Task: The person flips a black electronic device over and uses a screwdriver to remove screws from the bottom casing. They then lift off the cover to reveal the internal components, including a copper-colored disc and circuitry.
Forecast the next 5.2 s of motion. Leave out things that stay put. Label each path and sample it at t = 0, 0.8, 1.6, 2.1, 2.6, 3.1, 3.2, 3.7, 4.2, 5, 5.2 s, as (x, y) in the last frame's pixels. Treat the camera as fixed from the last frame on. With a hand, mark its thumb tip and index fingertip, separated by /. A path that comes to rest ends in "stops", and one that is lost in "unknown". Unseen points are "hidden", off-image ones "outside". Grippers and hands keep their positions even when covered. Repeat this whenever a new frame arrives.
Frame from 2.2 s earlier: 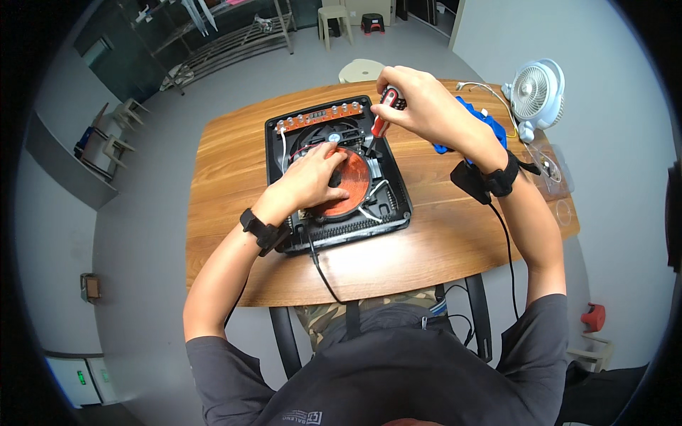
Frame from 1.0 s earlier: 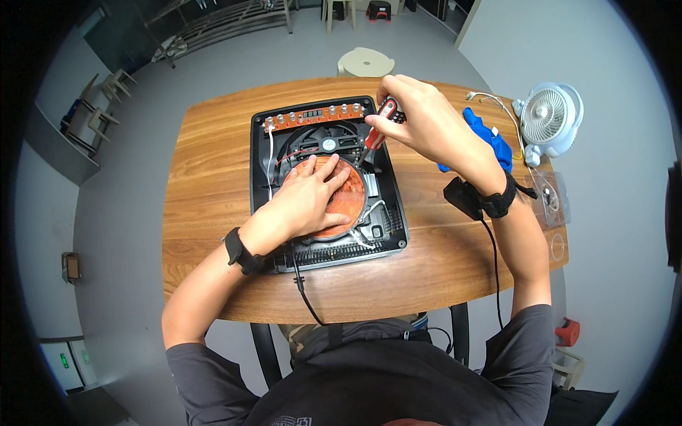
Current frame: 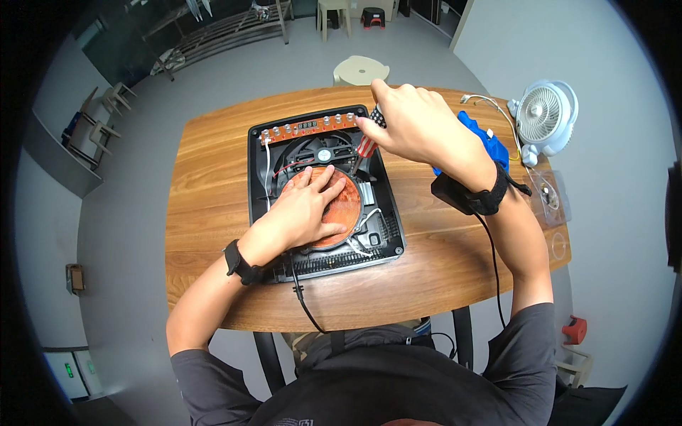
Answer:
red and black screwdriver: (365, 147) (350, 151) (359, 148) (354, 148) (356, 150) (354, 144) (352, 148) (355, 148) (353, 147) (360, 137) (369, 133)
right hand: (361, 120)/(383, 102) (334, 139)/(344, 121) (361, 130)/(363, 109) (352, 128)/(354, 107) (351, 126)/(352, 114) (349, 129)/(350, 109) (349, 129)/(348, 108) (352, 129)/(350, 107) (353, 130)/(347, 105) (365, 126)/(360, 95) (372, 127)/(369, 98)

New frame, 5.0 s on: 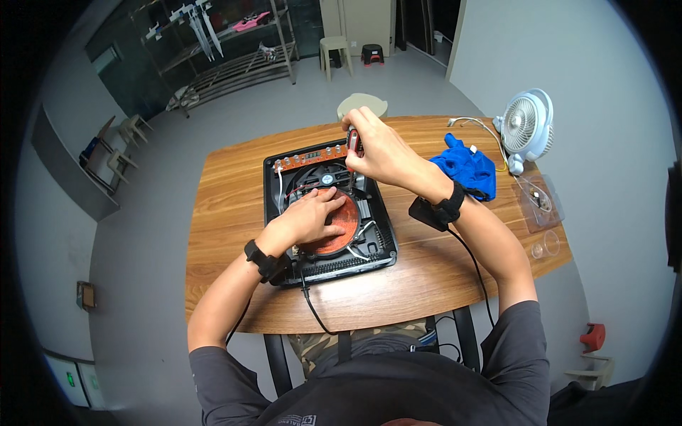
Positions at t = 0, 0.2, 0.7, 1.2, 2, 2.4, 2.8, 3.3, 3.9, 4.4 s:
red and black screwdriver: (352, 160) (361, 156) (380, 159) (378, 167) (382, 168) (390, 184) (387, 196) (387, 201) (384, 207) (347, 211)
left hand: (343, 231)/(342, 198) (340, 208)/(341, 194) (345, 188)/(343, 191) (346, 190)/(342, 189) (349, 189)/(344, 185) (344, 198)/(342, 194) (345, 205)/(344, 199) (344, 206)/(343, 201) (362, 228)/(359, 213) (278, 209)/(280, 206)
right hand: (355, 150)/(349, 126) (360, 151)/(356, 128) (372, 153)/(371, 131) (375, 156)/(372, 133) (379, 158)/(377, 133) (379, 175)/(377, 151) (377, 192)/(373, 171) (377, 195)/(373, 172) (380, 179)/(375, 153) (374, 173)/(371, 148)

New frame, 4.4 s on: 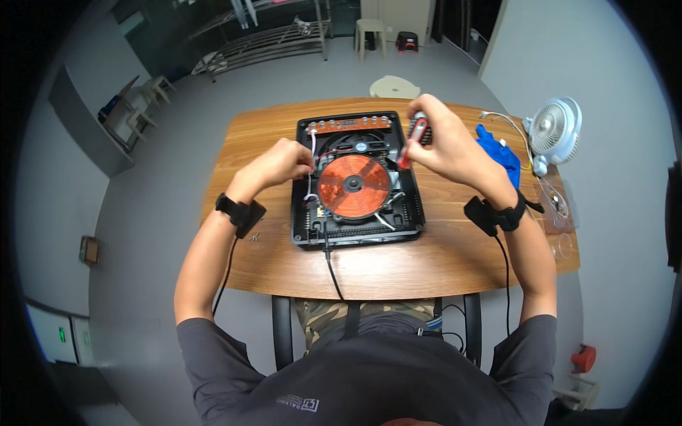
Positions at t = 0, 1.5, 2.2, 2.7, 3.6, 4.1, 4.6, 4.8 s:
red and black screwdriver: (407, 154) (438, 198) (442, 189) stops
copper coil disc: (354, 185) (354, 185) (355, 185) (353, 183) (362, 151) (361, 152) (348, 162) (348, 162)
left hand: (307, 170)/(309, 168) (327, 211)/(335, 170) (339, 232)/(351, 172) (338, 228)/(347, 164) (340, 193)/(356, 138) (344, 194)/(351, 144) (307, 199)/(309, 188) (309, 209)/(313, 199)
right hand: (414, 142)/(415, 118) (433, 180)/(437, 164) (385, 191)/(392, 172) (379, 182)/(390, 178) (383, 159)/(390, 151) (385, 164)/(392, 148) (426, 151)/(434, 140) (436, 171)/(452, 164)

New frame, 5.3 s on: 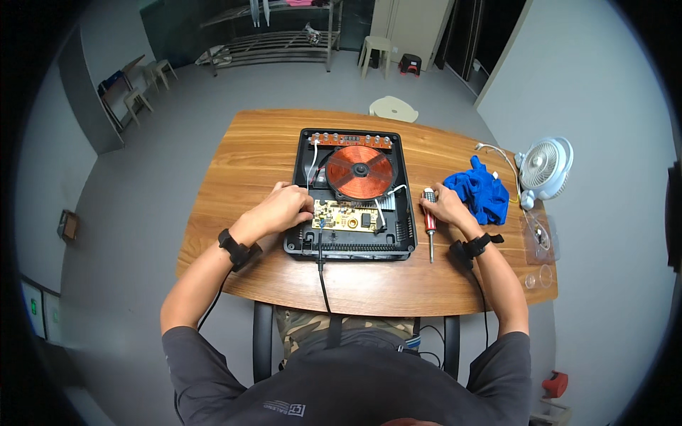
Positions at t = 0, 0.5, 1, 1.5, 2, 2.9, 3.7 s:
red and black screwdriver: (430, 222) (391, 163) (295, 176) (290, 179) (301, 180) (310, 165) (313, 169)
left hand: (310, 217)/(309, 212) (338, 194)/(344, 176) (318, 190)/(316, 187) (317, 192)/(317, 187) (317, 192)/(317, 188) (320, 185)/(313, 176) (307, 184)/(301, 180)
right hand: (421, 200)/(431, 194) (426, 122)/(435, 113) (317, 161)/(325, 140) (313, 170)/(319, 148) (313, 169)/(322, 148) (301, 164)/(324, 155) (302, 174)/(311, 158)

